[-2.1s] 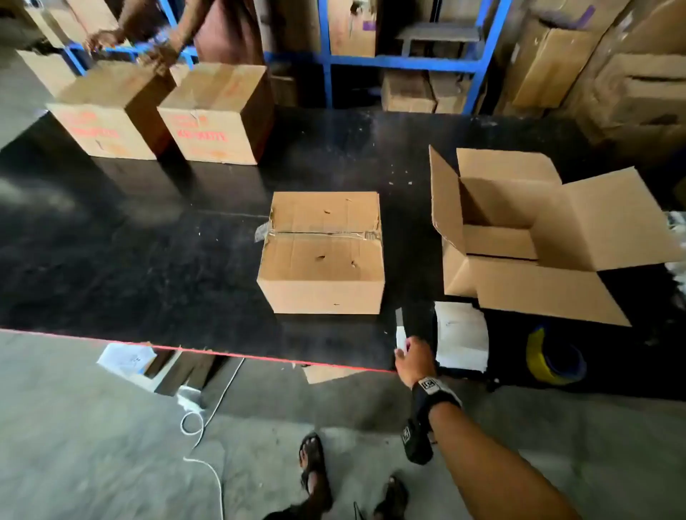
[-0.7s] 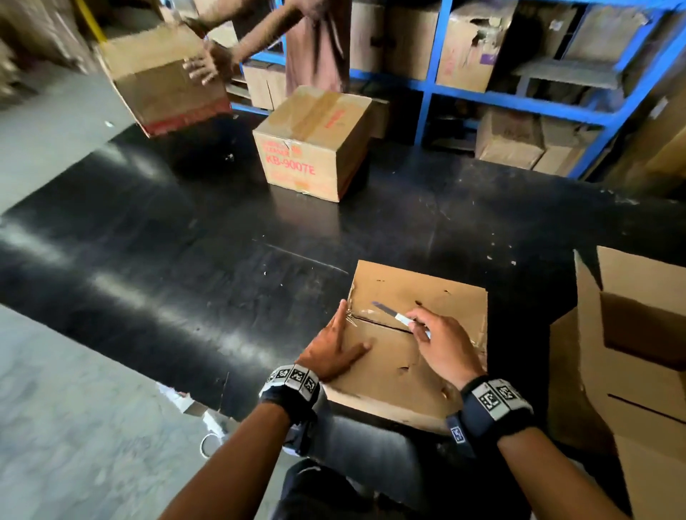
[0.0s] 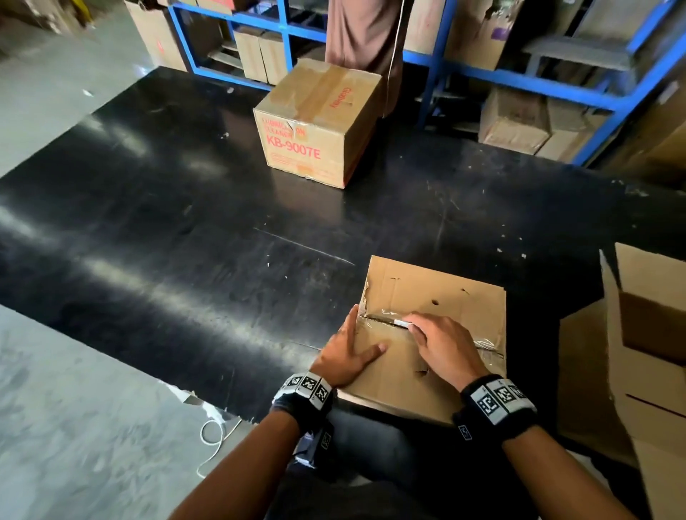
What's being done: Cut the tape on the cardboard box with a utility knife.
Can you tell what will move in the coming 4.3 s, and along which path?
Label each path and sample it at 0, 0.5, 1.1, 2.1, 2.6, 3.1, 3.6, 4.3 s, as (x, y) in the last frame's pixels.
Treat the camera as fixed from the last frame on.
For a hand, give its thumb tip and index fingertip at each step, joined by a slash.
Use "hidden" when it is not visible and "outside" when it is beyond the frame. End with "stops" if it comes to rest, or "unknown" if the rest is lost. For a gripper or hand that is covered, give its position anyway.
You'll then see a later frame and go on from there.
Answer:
white utility knife: (399, 323) (399, 323) (401, 324) (475, 347) (516, 359) (514, 365) (519, 368) (371, 323)
left hand: (387, 343)/(356, 304) (388, 344)/(356, 304) (388, 345)/(355, 304) (388, 344)/(361, 304) (398, 348)/(380, 307) (396, 348)/(380, 307) (398, 346)/(375, 303) (357, 357)/(356, 318)
right hand: (414, 329)/(402, 318) (419, 333)/(403, 322) (424, 335)/(398, 323) (555, 353)/(550, 354) (526, 378)/(516, 363) (524, 379)/(510, 369) (522, 373)/(508, 367) (375, 336)/(366, 337)

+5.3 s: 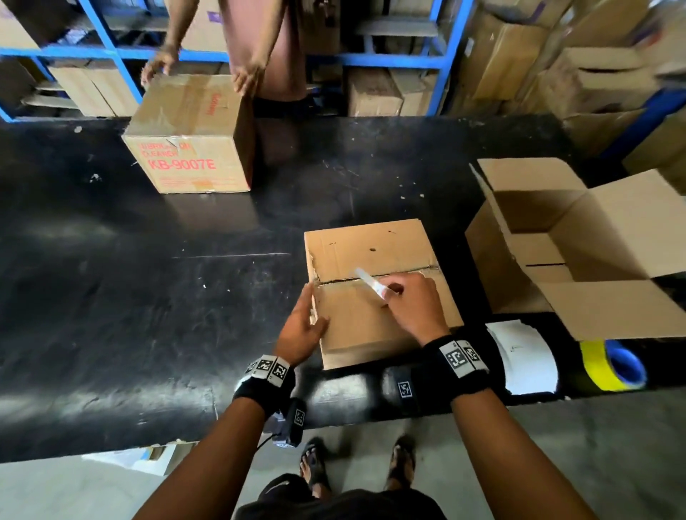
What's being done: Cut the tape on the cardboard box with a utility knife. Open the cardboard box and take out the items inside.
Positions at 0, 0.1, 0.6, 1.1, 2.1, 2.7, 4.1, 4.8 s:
white utility knife: (374, 284) (414, 281) (461, 352) (456, 359) hidden hidden hidden hidden
worn taped cardboard box: (377, 292) (374, 293) (385, 291) (385, 291) (388, 296) (394, 317) (379, 299) (384, 297)
left hand: (328, 316)/(310, 284) (331, 315)/(317, 278) (369, 311)/(346, 289) (369, 311)/(346, 288) (340, 292)/(317, 286) (355, 358)/(348, 355) (404, 338)/(382, 331) (308, 318)/(286, 319)
right hand: (383, 290)/(378, 289) (420, 291)/(419, 278) (462, 357)/(461, 351) (459, 354)/(456, 352) (453, 278)/(450, 278) (465, 341)/(458, 337) (365, 271)/(378, 215) (433, 208)/(428, 185)

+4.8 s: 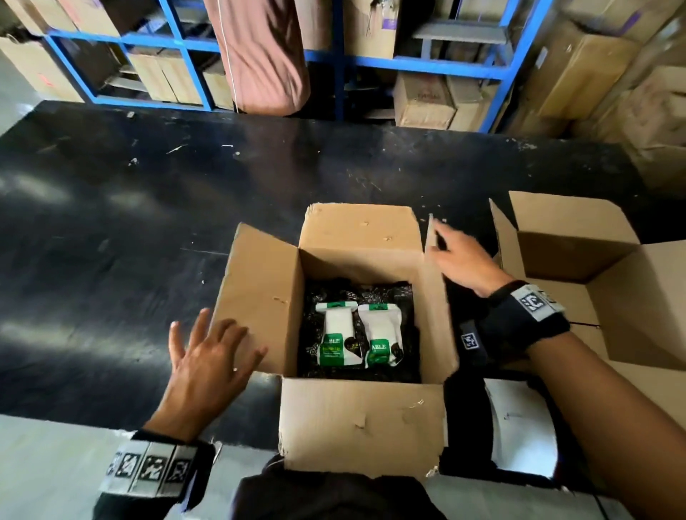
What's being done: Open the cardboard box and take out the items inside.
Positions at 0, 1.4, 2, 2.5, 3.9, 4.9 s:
worn taped cardboard box: (359, 335) (352, 333) (348, 350) stops
white and green packet: (339, 335) (339, 335) (341, 339) (343, 336) (566, 266) (546, 321)
white and green packet: (382, 335) (382, 335) (371, 335) (372, 336) (648, 282) (570, 313)
left hand: (263, 348)/(247, 342) (314, 292)/(302, 285) (348, 316)/(333, 307) (352, 312)/(332, 293) (573, 241)/(538, 222) (553, 297)/(528, 291)
right hand: (430, 247)/(432, 219) (400, 296)/(414, 285) (360, 328)/(379, 321) (358, 331)/(385, 309) (634, 270)/(624, 253) (561, 312)/(572, 301)

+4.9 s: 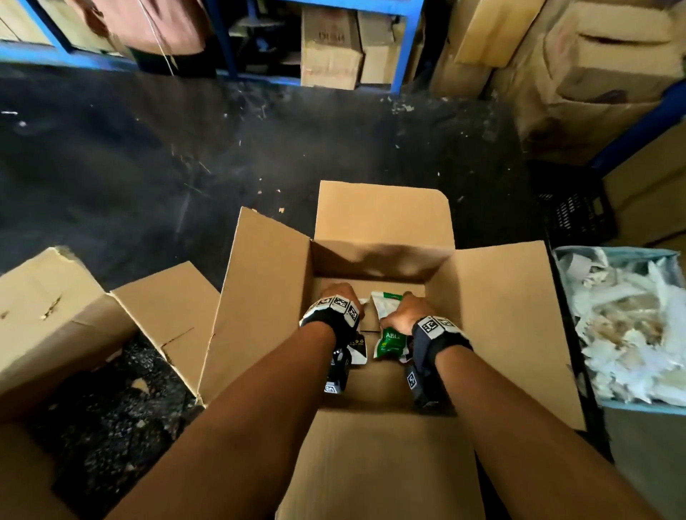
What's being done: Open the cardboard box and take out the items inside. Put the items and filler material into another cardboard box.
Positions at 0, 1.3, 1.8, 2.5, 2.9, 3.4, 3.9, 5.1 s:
plain brown cardboard box: (381, 338) (381, 338) (391, 379) (379, 348) stops
black bubble wrap filler: hidden hidden (567, 514) (561, 447) (527, 399) (518, 403) (526, 415) (546, 309)
left hand: (367, 311)/(348, 302) (385, 290)/(358, 261) (571, 442)/(528, 386) (560, 513)/(512, 405) (518, 457)/(474, 373) (498, 393)/(477, 366) (555, 415)/(522, 384) (558, 210)/(562, 211)
right hand: (378, 327)/(400, 308) (402, 297)/(413, 287) (631, 444)/(634, 424) (584, 456)/(597, 407) (526, 394)/(537, 324) (511, 399)/(498, 343) (528, 426)/(518, 380) (535, 231)/(526, 207)

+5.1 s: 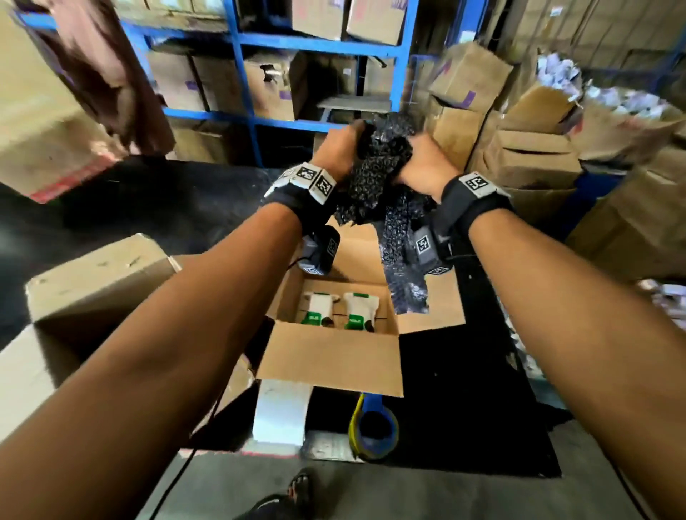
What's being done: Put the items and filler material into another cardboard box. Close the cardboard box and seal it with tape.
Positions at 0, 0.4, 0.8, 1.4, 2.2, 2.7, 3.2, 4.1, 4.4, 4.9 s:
plain brown cardboard box: (343, 311) (343, 311) (343, 311) (343, 311) (343, 311) (343, 311) (341, 296) (341, 296) (337, 296) (341, 304)
black bubble wrap filler: (384, 193) (341, 250) (338, 291) (342, 299) (344, 304) (340, 300) (340, 300) (340, 300) (340, 300) hidden
left hand: (370, 144)/(376, 149) (328, 231)/(327, 217) (323, 295)/(318, 256) (321, 296)/(334, 271) (331, 298)/(326, 304) (311, 237)/(309, 231) (250, 255)/(245, 240) (249, 261)/(242, 256) (254, 255)/(255, 247) (290, 310)/(301, 306)
right hand: (382, 169)/(382, 165) (347, 252)/(346, 228) (337, 284)/(355, 259) (364, 281)/(361, 271) (359, 295)/(361, 299) (377, 258)/(375, 261) (441, 274)/(448, 260) (448, 275)/(448, 267) (397, 252)/(388, 249) (406, 356)/(381, 320)

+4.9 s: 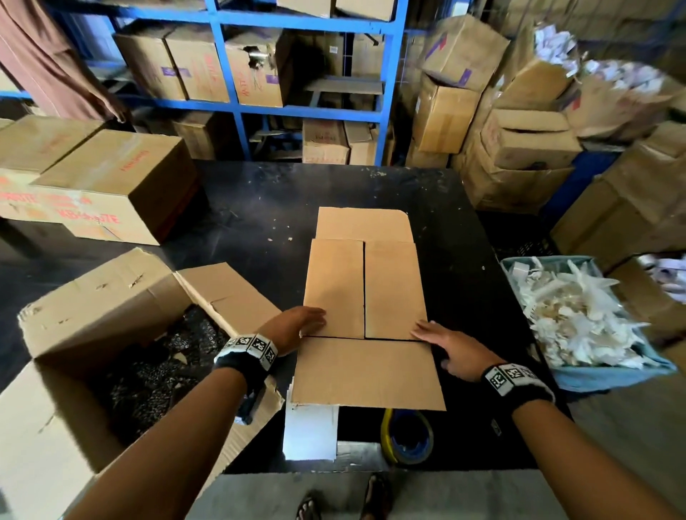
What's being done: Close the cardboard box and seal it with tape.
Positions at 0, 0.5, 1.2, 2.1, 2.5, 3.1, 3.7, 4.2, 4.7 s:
plain brown cardboard box: (364, 311) (365, 295) (363, 294) (366, 290) (366, 297) stops
blue and yellow tape dispenser: (407, 435) (407, 435) (407, 435) (407, 435) (407, 435) (407, 435) (407, 435) (409, 422) (484, 369)
left hand: (316, 325)/(325, 318) (322, 324)/(313, 312) (359, 296)/(350, 272) (361, 286)/(352, 268) (350, 308)/(337, 292) (348, 298)/(331, 274) stops
right hand: (440, 365)/(411, 327) (425, 330)/(428, 311) (397, 291)/(397, 273) (390, 205)/(391, 198) (398, 265)/(388, 255) (381, 299)/(388, 277) (409, 361)/(426, 348) (387, 419)/(399, 430) (478, 348)/(497, 352)

